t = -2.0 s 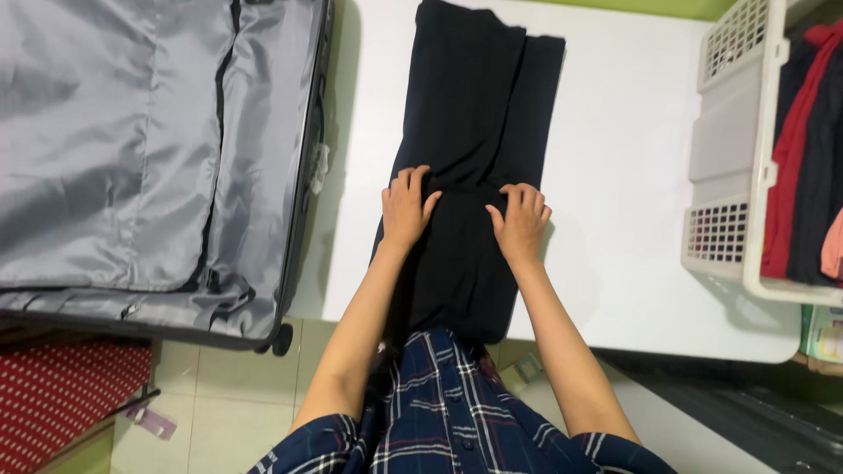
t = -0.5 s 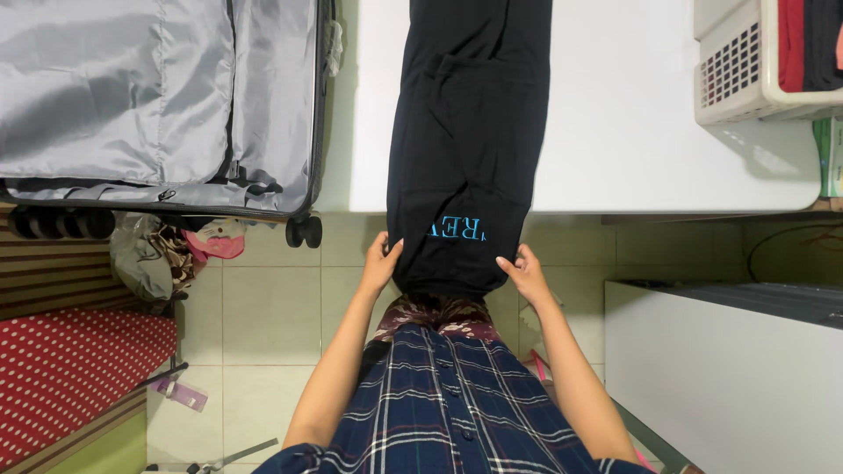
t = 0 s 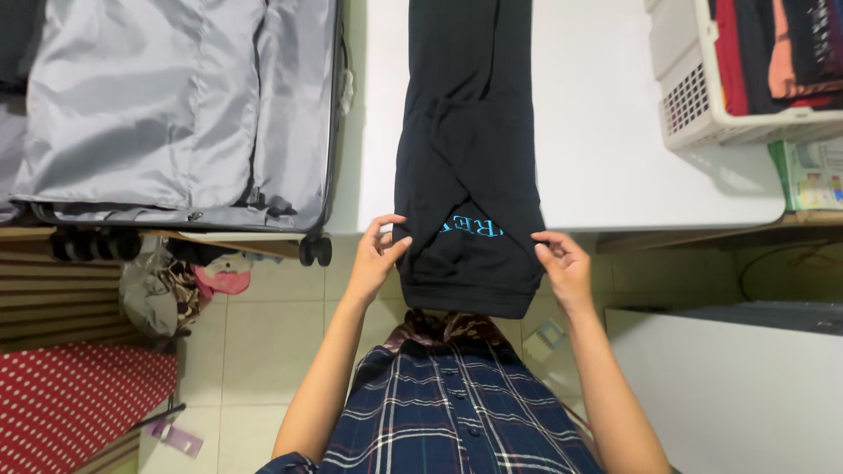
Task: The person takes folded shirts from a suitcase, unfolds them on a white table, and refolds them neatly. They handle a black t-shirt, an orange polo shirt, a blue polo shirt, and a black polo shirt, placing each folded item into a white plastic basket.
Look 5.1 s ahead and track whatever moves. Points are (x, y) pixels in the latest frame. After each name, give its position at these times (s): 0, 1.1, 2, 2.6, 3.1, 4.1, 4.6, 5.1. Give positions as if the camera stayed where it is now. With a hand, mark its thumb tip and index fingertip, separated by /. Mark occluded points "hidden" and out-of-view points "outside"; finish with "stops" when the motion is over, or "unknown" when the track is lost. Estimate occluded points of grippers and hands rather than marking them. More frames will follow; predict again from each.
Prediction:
black polo shirt with blue lettering: (469, 151) (471, 42) (457, 58) (455, 53) (457, 60) (453, 49) (457, 45) (460, 33)
left hand: (406, 242)/(401, 224) outside outside (403, 22)/(398, 33) (401, 11)/(403, 29) (403, 31)/(397, 51) (403, 29)/(391, 28) (459, 72)/(439, 42)
right hand: (537, 248)/(536, 236) (543, 9)/(542, 5) (508, 2)/(517, 2) (509, 39)/(517, 32) (509, 25)/(516, 18) (467, 66)/(480, 39) (466, 86)/(478, 57) (464, 88)/(475, 59)

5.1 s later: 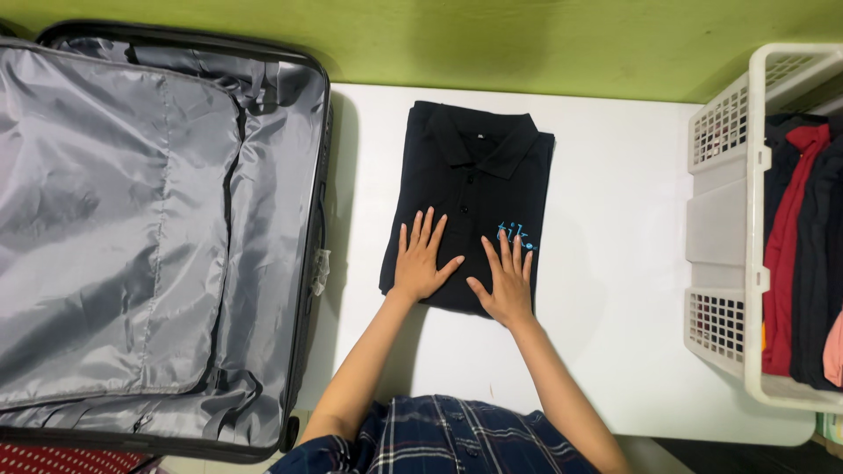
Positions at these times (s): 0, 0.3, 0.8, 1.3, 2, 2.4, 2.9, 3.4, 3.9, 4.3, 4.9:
black polo shirt with blue lettering: (470, 208) (468, 206) (464, 225) (467, 220) (467, 246) (469, 295) (510, 423) outside outside outside outside
left hand: (462, 259)/(443, 216) (461, 219)/(443, 174) (426, 177)/(398, 151) (417, 185)/(395, 184) (399, 206)/(400, 190) (385, 264)/(385, 241) (402, 380)/(406, 347) outside/(656, 463) outside outside outside
right hand: (465, 277)/(485, 238) (479, 222)/(508, 184) (493, 199)/(528, 170) (519, 216)/(536, 218) (537, 232)/(542, 217) (560, 292)/(567, 266) (632, 458)/(647, 418) outside outside outside outside

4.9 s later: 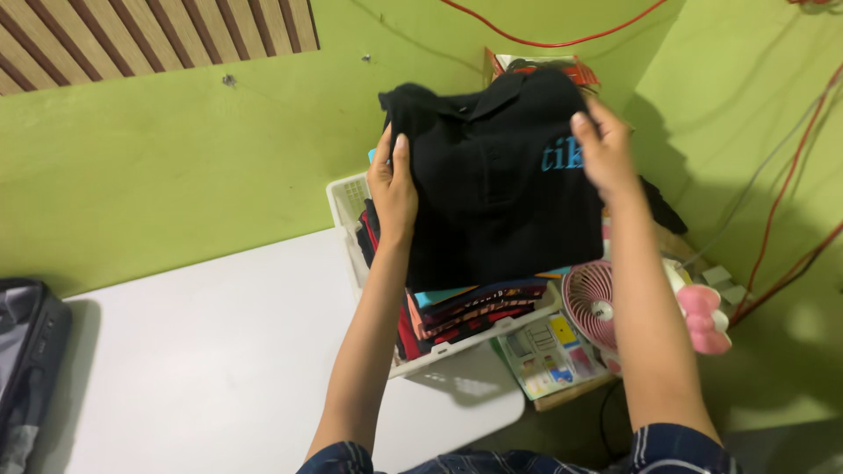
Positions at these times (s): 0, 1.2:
black polo shirt with blue lettering: (494, 182) (471, 210)
left hand: (402, 142)/(398, 120) (401, 185)/(374, 164)
right hand: (572, 115)/(575, 94) (511, 172)/(511, 140)

